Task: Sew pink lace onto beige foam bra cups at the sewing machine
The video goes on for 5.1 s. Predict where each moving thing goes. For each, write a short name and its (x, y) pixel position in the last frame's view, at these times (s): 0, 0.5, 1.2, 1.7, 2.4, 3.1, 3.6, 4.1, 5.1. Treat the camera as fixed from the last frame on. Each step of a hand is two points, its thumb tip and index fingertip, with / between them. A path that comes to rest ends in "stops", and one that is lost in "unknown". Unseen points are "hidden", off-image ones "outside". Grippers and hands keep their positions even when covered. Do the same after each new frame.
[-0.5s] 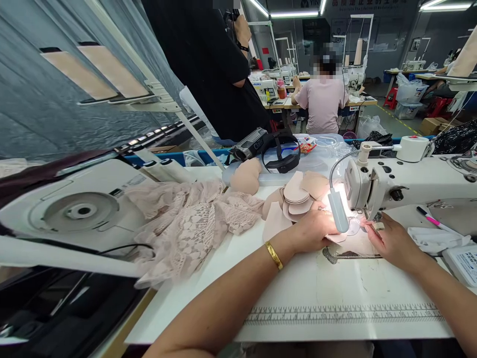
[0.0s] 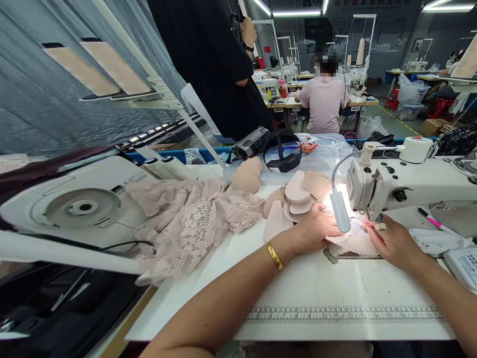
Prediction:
pink lace bra cup piece: (355, 237) (355, 238) (350, 239) (350, 240) (344, 235) (330, 207) (330, 207) (338, 200) (328, 213)
left hand: (333, 233)/(338, 240) (332, 234)/(337, 238) (342, 247)/(338, 246) (344, 243)/(340, 242) (343, 259)/(338, 258) (225, 213)/(232, 215) (267, 193)/(275, 192) (347, 179)/(346, 179) (342, 225)/(342, 231)
right hand: (372, 228)/(365, 230) (370, 229)/(361, 228) (365, 247)/(360, 256) (364, 240)/(354, 244) (364, 239)/(355, 233) (364, 241)/(355, 235) (365, 239)/(359, 235) (365, 239)/(364, 240) (363, 234)/(355, 236)

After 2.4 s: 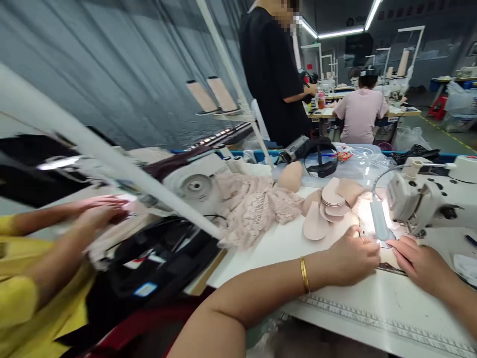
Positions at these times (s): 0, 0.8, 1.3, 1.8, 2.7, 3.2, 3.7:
pink lace bra cup piece: (376, 242) (365, 212) (365, 212) (370, 207) (360, 218) (349, 217) (348, 219)
left hand: (372, 264)/(367, 263) (275, 203)/(279, 206) (311, 191)/(317, 191) (382, 189)/(380, 188) (373, 232)/(372, 238) unknown
right hand: (396, 251)/(385, 244) (396, 253)/(386, 246) (396, 251)/(390, 246) (397, 251)/(395, 253) (395, 246)/(386, 246) stops

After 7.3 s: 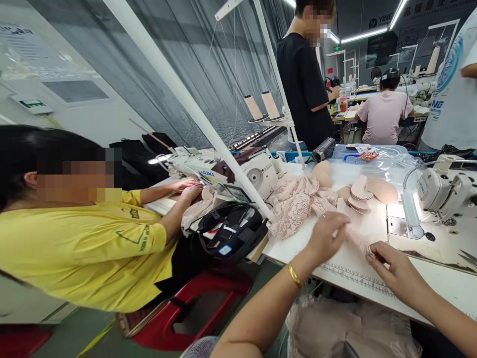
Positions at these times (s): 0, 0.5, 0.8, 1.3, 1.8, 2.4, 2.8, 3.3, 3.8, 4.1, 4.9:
pink lace bra cup piece: (356, 242) (392, 278) (368, 252) (383, 260) (387, 242) (382, 249) (383, 243) (389, 255) (391, 253) (406, 266) (375, 219)
beige foam pad: (357, 214) (357, 214) (357, 214) (357, 214) (357, 214) (357, 214) (357, 214) (359, 214) (383, 213) (399, 248) (401, 230)
metal thread snips: (468, 259) (468, 259) (470, 258) (408, 262) (439, 257) (473, 252) stops
left hand: (343, 226)/(350, 223) (368, 288)/(347, 294) (381, 252)/(376, 264) (422, 277)/(413, 276) (360, 231)/(362, 220) (372, 247)/(372, 251) (381, 259)/(378, 247) (368, 215)/(366, 215) (362, 220)/(368, 221) (381, 264)/(392, 270) (392, 250)/(390, 251)
right hand: (368, 255)/(371, 265) (428, 267)/(423, 273) (473, 257)/(468, 262) (419, 270)/(418, 279) unknown

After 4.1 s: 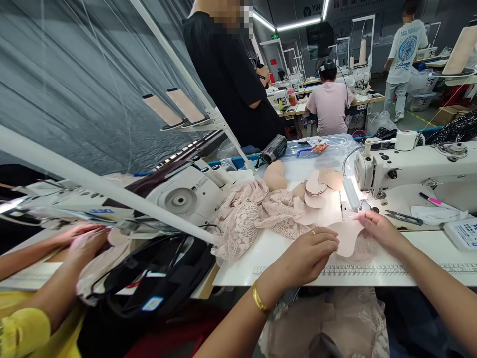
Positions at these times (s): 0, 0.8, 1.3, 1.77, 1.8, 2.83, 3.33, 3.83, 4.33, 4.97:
pink lace bra cup piece: (359, 247) (331, 210) (329, 210) (329, 209) (329, 209) (339, 203) (339, 205) (343, 205) (336, 241) (346, 252)
beige foam pad: (344, 237) (350, 217) (354, 218) (354, 218) (354, 218) (354, 219) (353, 219) (349, 214) (343, 249) (352, 258)
left hand: (334, 256)/(344, 258) (349, 235)/(347, 237) (346, 221)/(347, 229) (344, 220)/(346, 228) (344, 219)/(346, 227) (356, 214)/(353, 217) (356, 211)/(354, 215) (342, 208)/(346, 214) (340, 244)/(345, 238) (344, 243)/(347, 229)
right hand: (358, 215)/(354, 223) (361, 223)/(354, 229) (370, 222)/(358, 222) (370, 222)/(358, 221) (370, 222)/(357, 221) (368, 218)/(358, 215) (370, 218)/(361, 218) (365, 218)/(358, 218) (357, 259)/(350, 245) (366, 248)/(361, 226)

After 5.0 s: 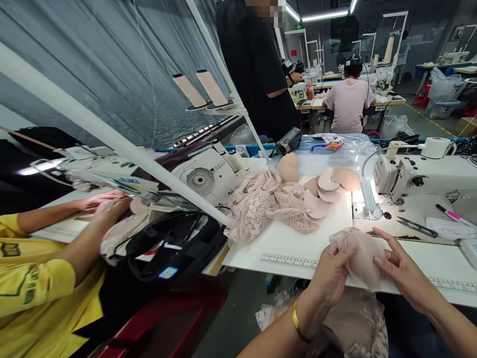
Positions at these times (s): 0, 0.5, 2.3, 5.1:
pink lace bra cup piece: (356, 253) (358, 252) (367, 242) (368, 240)
beige foam pad: (364, 260) (364, 255) (367, 241) hidden
left hand: (357, 243)/(358, 230) (359, 241)/(358, 229) (359, 249)/(367, 251) unknown
right hand: (376, 252)/(371, 229) (375, 255)/(376, 228) (375, 234)/(366, 224) (382, 224)/(373, 226)

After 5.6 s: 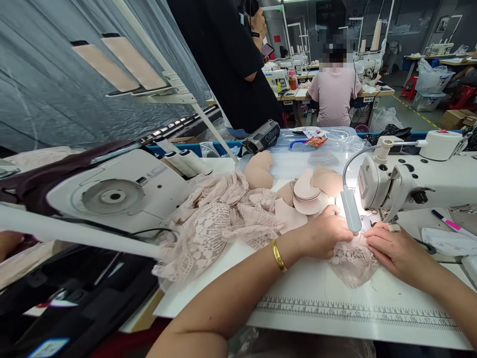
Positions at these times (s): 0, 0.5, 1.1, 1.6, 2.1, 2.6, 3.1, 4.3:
pink lace bra cup piece: (355, 259) (355, 250) (356, 251) (350, 236) (360, 234) (367, 239) (368, 239) (360, 235)
left hand: (332, 242)/(348, 244) (335, 235)/(345, 239) (342, 237)/(346, 242) (350, 241)/(348, 237) (342, 270)/(353, 244) (341, 243)/(351, 246) (345, 243)/(351, 245) unknown
right hand: (371, 245)/(364, 252) (378, 234)/(369, 231) (370, 247)/(372, 252) (365, 255)/(355, 237) (387, 234)/(379, 234) (393, 239)/(384, 238) (389, 237)/(383, 236) (370, 239)/(362, 230)

